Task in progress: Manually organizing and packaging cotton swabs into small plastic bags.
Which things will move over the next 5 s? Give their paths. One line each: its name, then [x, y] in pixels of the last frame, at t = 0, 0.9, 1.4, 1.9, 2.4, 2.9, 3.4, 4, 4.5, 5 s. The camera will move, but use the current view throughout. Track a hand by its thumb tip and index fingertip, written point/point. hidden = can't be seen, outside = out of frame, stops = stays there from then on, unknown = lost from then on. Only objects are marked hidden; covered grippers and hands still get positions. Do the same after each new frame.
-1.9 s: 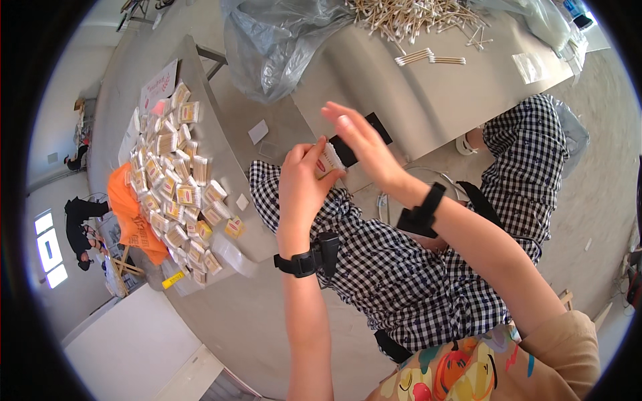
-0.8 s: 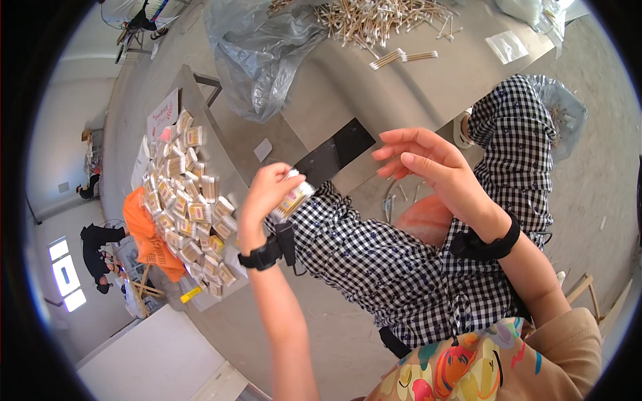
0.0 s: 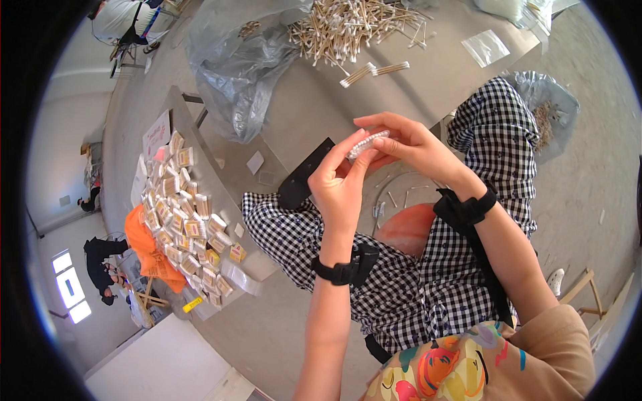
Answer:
small bag filled with cotton swabs: [367, 146] [377, 151] [375, 151] [371, 143] [363, 134] [371, 131] [374, 134] [365, 154] [357, 156] [367, 150]
left hand: [373, 150]/[363, 132] [370, 145]/[371, 137] [362, 146]/[368, 133] [343, 163]/[340, 152] [348, 163]/[344, 152] [361, 161]/[339, 147] [369, 167]/[349, 155] [352, 175]/[334, 156] [350, 175]/[334, 157] [363, 157]/[357, 143]
right hand: [377, 139]/[358, 125] [379, 139]/[367, 136] [378, 139]/[367, 134] [375, 148]/[363, 126] [370, 170]/[355, 138] [370, 161]/[365, 120] [372, 160]/[367, 122] [369, 162]/[361, 133] [369, 160]/[357, 137] [377, 157]/[364, 141]

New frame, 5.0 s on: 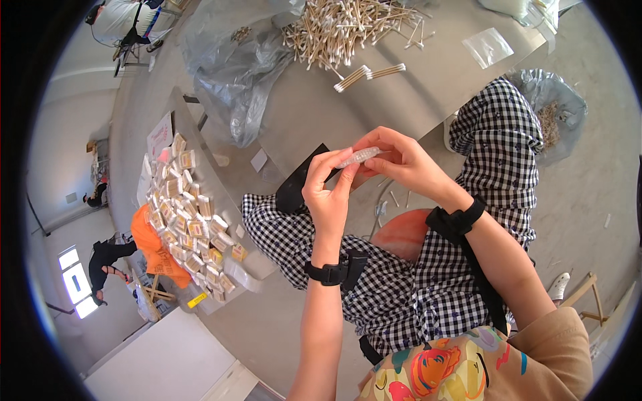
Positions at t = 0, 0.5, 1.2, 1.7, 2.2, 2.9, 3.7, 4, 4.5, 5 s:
small bag filled with cotton swabs: [359, 157] [350, 163] [358, 156] [358, 160] [355, 155] [367, 158] [362, 207] [379, 215] [370, 210] [180, 227]
left hand: [355, 164]/[350, 150] [356, 163]/[352, 154] [355, 163]/[352, 154] [355, 161]/[346, 149] [352, 166]/[344, 152] [353, 165]/[351, 161] [359, 210]/[347, 207] [378, 218]/[362, 220] [362, 229]/[348, 229] [189, 261]/[190, 251]
right hand: [369, 164]/[357, 148] [362, 159]/[360, 156] [368, 152]/[364, 148] [362, 155]/[366, 150] [367, 148]/[359, 141] [379, 146]/[375, 142] [374, 200]/[368, 198] [391, 201]/[392, 203] [387, 195]/[391, 195] [382, 193]/[368, 180]

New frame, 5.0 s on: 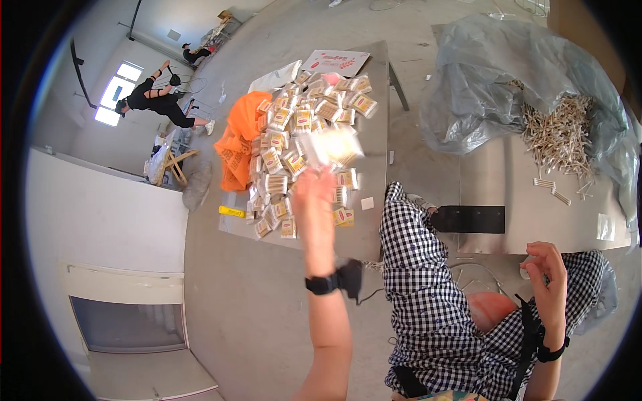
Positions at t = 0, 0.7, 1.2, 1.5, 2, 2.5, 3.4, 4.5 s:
empty clear plastic bag: hidden [316, 226] [315, 233] [351, 256] [498, 285] [483, 290] [483, 295] [413, 226]
left hand: [311, 181]/[312, 174] [327, 241]/[313, 234] [308, 236]/[308, 237] [337, 243]/[343, 241] [471, 303]/[476, 300] [473, 296]/[474, 298] [481, 309]/[486, 282] [417, 235]/[409, 219]
right hand: [528, 268]/[530, 254] [527, 266]/[527, 258] [524, 269]/[524, 262] [509, 290]/[515, 263] [510, 286]/[521, 252] [479, 313]/[483, 292] [494, 298]/[496, 286] [508, 296]/[509, 281]

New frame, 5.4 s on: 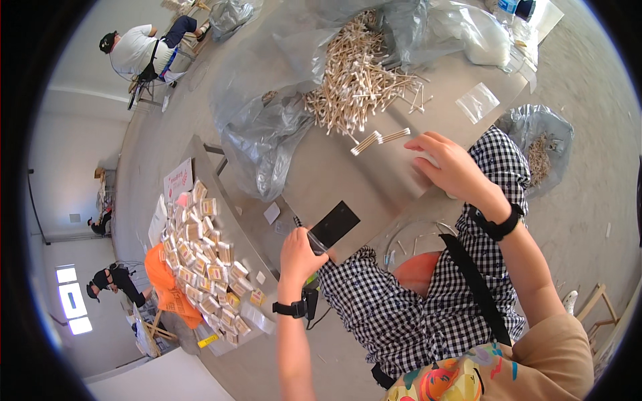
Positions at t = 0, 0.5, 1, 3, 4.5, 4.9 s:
small bunch of wooden cotton swabs: [381, 139] [381, 139] [388, 145] [388, 148] [387, 167] [387, 171]
left hand: [323, 250]/[309, 234] [328, 256]/[308, 230] [393, 152]/[383, 121] [383, 143]/[395, 120] [374, 180]/[370, 168] [390, 186]/[365, 162]
right hand: [418, 164]/[409, 150] [401, 155]/[392, 139] [399, 151]/[395, 147] [378, 183]/[377, 180] [398, 167]/[393, 161] [395, 172]/[381, 159]

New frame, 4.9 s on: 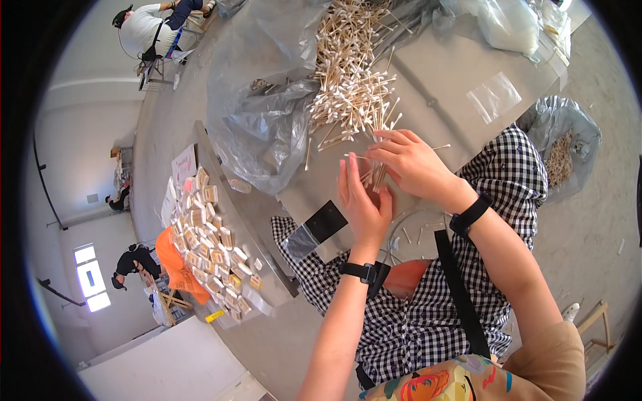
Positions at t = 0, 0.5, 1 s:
left hand: [384, 185]/[355, 158] [379, 183]/[360, 169] [361, 182]/[359, 175]
right hand: [390, 170]/[374, 155] [397, 157]/[385, 148] [398, 154]/[391, 151]

